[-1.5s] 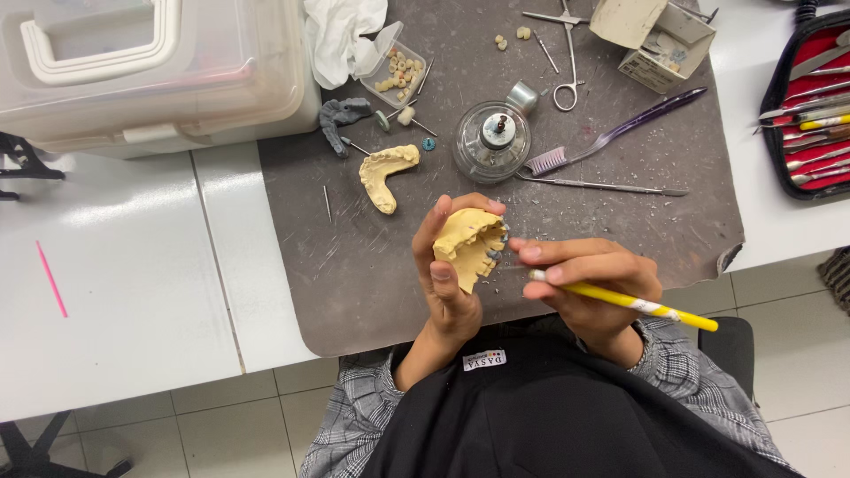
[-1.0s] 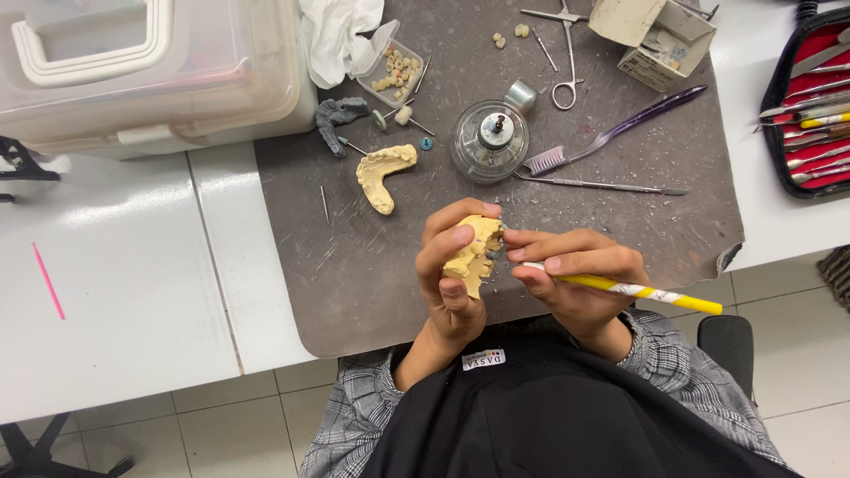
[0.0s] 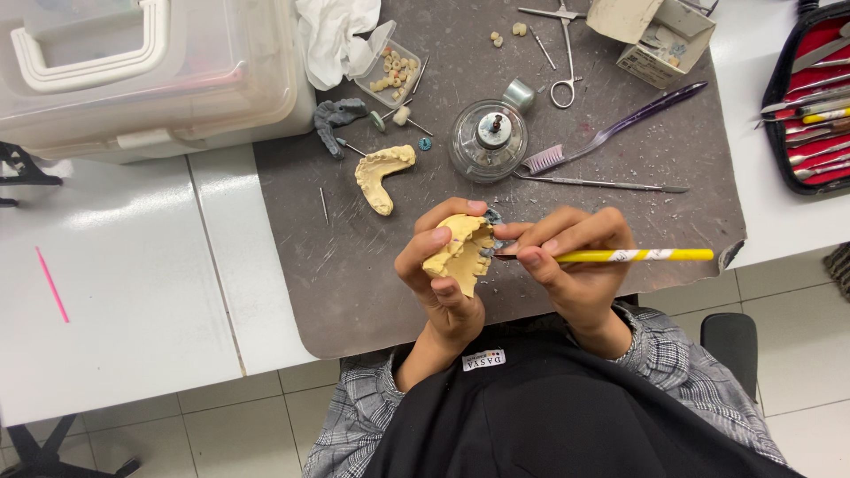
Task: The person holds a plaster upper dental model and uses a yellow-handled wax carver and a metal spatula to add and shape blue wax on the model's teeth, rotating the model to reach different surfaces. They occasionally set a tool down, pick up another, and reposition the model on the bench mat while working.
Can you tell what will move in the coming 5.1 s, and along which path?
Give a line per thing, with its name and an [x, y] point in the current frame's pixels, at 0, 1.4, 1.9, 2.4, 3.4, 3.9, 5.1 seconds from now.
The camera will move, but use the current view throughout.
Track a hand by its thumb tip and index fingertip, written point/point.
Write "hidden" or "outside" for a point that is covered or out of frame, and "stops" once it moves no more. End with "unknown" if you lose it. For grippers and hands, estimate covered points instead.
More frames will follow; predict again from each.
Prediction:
yellow plaster upper dental model with blue wax: [461, 252] [465, 253] [480, 252] [458, 252] [447, 246] [453, 253] [450, 254]
yellow-handled wax carver: [607, 256] [608, 268] [623, 273] [619, 271] [608, 283] [614, 299] [605, 299]
left hand: [439, 284]/[442, 233] [462, 306]/[456, 244] [473, 301]/[482, 248] [448, 299]/[435, 231] [419, 280]/[423, 210] [424, 291]/[427, 230] [418, 288]/[428, 233]
right hand: [528, 250]/[556, 235] [520, 255]/[542, 246] [516, 257]/[538, 250] [525, 257]/[547, 248] [523, 271]/[546, 258] [515, 279]/[544, 261] [509, 281]/[531, 265]

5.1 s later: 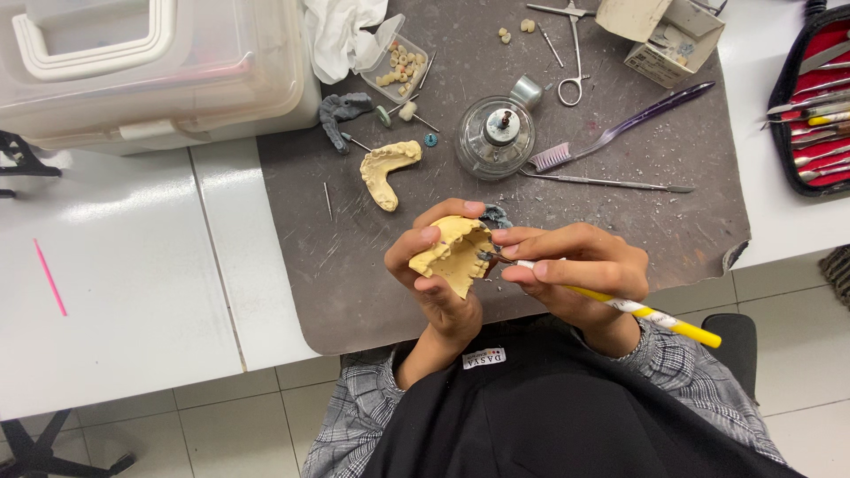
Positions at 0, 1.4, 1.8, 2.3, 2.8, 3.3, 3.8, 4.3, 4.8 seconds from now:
yellow plaster upper dental model with blue wax: [453, 252] [463, 237] [458, 248] [468, 260] [478, 267] [479, 267] [469, 250] [485, 285] [474, 289]
yellow-handled wax carver: [608, 299] [586, 312] [620, 283] [616, 293] [613, 293] [617, 292] [730, 171] [661, 148] [661, 134]
double-ended metal wax spatula: [608, 182] [608, 182] [608, 182] [608, 182] [608, 182] [608, 182] [608, 182] [608, 182] [630, 177]
left hand: [421, 285]/[431, 231] [410, 226]/[458, 191] [457, 253]/[428, 226] [453, 311]/[450, 238] [477, 321]/[469, 242] [473, 323]/[466, 241] [445, 287]/[442, 230] [525, 321]/[435, 259] [528, 318]/[426, 276]
right hand: [512, 279]/[534, 264] [518, 278]/[541, 270] [560, 236]/[597, 222] [527, 282]/[557, 265] [517, 280]/[548, 267] [520, 275]/[554, 264] [651, 194]/[655, 176] [638, 183]/[671, 142] [617, 183]/[631, 169]

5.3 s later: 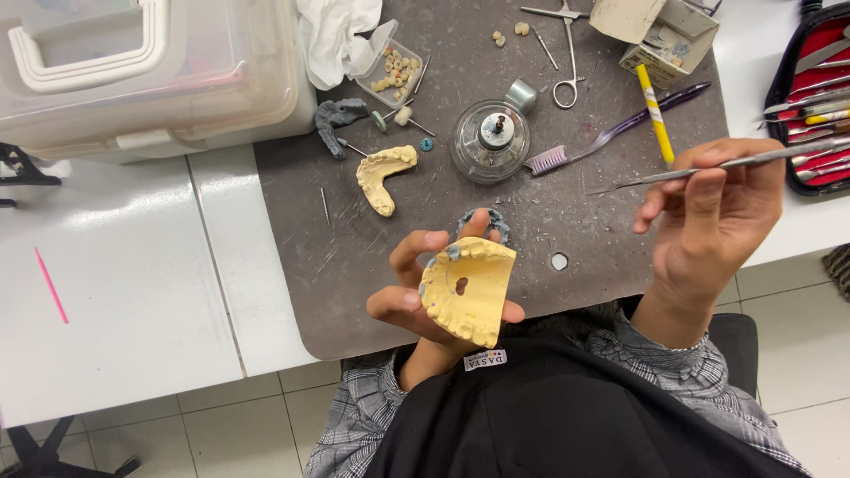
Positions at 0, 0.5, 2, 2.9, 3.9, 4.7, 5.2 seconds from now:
yellow plaster upper dental model with blue wax: [466, 288] [465, 274] [448, 229] [434, 230] [417, 229] [439, 209] [444, 218]
double-ended metal wax spatula: [724, 165] [630, 279] hidden hidden [634, 145] [641, 139] [641, 139]
purple toothbrush: [618, 129] [618, 129] [581, 196] [550, 225] [641, 78] stops
left hand: [526, 307]/[433, 284] [519, 307]/[430, 264] [434, 264]/[430, 200] [415, 260]/[417, 200] [442, 246]/[400, 189] [419, 226]/[459, 197] [413, 227]/[450, 179]
right hand: [707, 172]/[700, 172] [618, 284]/[633, 253] [558, 197]/[546, 180] [532, 238]/[515, 218] [656, 140]/[623, 142] [659, 136]/[629, 137] [659, 134]/[630, 137]

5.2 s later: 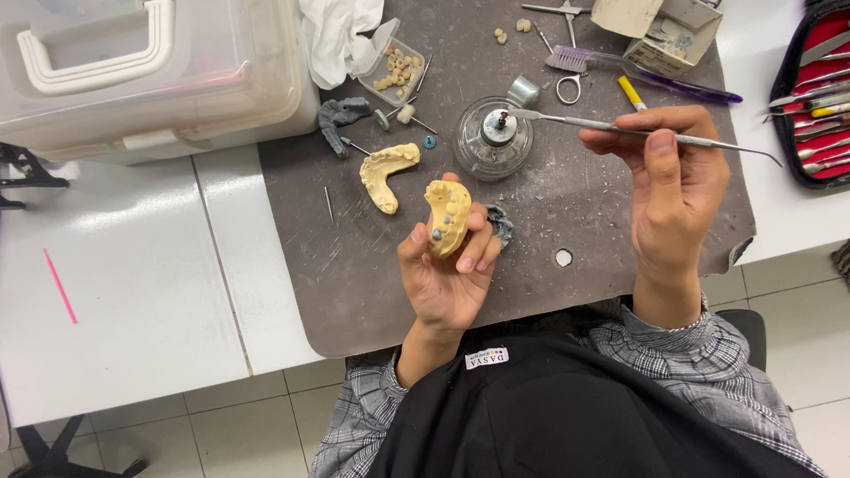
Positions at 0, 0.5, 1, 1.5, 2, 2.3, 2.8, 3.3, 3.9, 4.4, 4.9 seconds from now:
yellow plaster upper dental model with blue wax: [448, 216] [452, 218] [455, 220] [461, 224] [399, 221] [403, 222] [402, 220] [406, 219] [417, 218] [414, 215] [424, 213]
double-ended metal wax spatula: [644, 133] [643, 134] [643, 134] [644, 135] [634, 133] [626, 130] [577, 161] [606, 195] [615, 206] [604, 198] [611, 173]
left hand: [417, 226]/[453, 178] [463, 234]/[460, 179] [471, 249]/[468, 179] [436, 230]/[462, 179] [390, 238]/[379, 184] [391, 239]/[382, 183] [393, 235]/[381, 184] [398, 233]/[386, 182] [414, 233]/[397, 179] [414, 229]/[395, 178] [423, 229]/[406, 173]
right hand: [663, 130]/[634, 133] [663, 132]/[636, 135] [663, 133]/[635, 133] [665, 133]/[637, 135] [652, 133]/[626, 133] [654, 134]/[620, 134] [591, 149]/[565, 161] [620, 186]/[606, 188] [619, 203]/[603, 203] [608, 192]/[592, 197] [643, 165]/[617, 169]

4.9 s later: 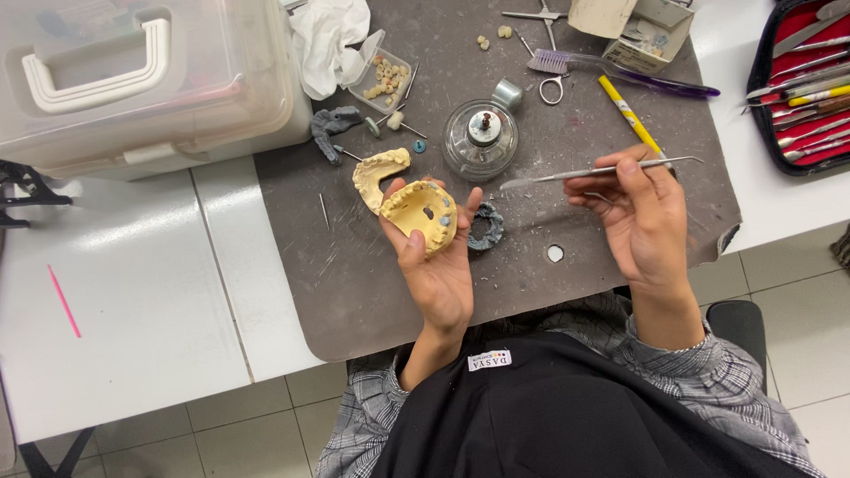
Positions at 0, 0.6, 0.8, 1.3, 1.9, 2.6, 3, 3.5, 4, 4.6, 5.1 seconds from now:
yellow plaster upper dental model with blue wax: [420, 216] [446, 214] stops
double-ended metal wax spatula: [602, 171] [604, 127] [632, 153] [620, 213] [617, 213] [617, 218] stops
left hand: [419, 233]/[400, 179] [498, 241]/[406, 200] [494, 236]/[421, 201] [490, 241]/[437, 205] stops
right hand: [633, 162]/[607, 167] [633, 126]/[608, 129] [659, 143]/[635, 147] [621, 209]/[608, 199] [613, 214]/[601, 203] [612, 221]/[599, 207] stops

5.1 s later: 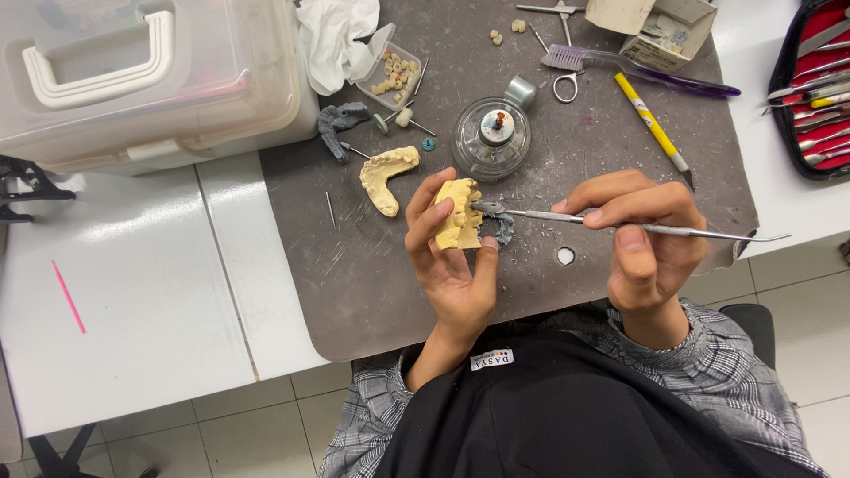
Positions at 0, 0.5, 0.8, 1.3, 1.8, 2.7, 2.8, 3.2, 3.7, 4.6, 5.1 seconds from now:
yellow plaster upper dental model with blue wax: [458, 214] [457, 215] [459, 217] [460, 217] [462, 218] [449, 224] [456, 228] [483, 261] [476, 240] [491, 252] [481, 247]
double-ended metal wax spatula: [630, 224] [631, 230] [631, 233] [631, 234] [632, 235] [664, 218] [668, 238] [723, 279] [714, 259] [684, 280] [704, 285]
left hand: [493, 239]/[447, 205] [493, 245]/[437, 197] [492, 250]/[445, 197] [490, 248]/[451, 198] [490, 250]/[460, 210] [483, 259]/[405, 177] [485, 262]/[411, 175] [485, 294]/[455, 215] [482, 289]/[427, 174] [520, 294]/[439, 237] [514, 290]/[421, 217]
right hand: [626, 223]/[608, 211] [624, 232]/[609, 214] [621, 238]/[605, 219] [618, 239]/[600, 221] [615, 239]/[597, 220] [682, 217]/[665, 199] [699, 236]/[680, 217] [843, 305]/[759, 263] [815, 280]/[747, 245] [723, 305]/[703, 255] [787, 326]/[729, 263]

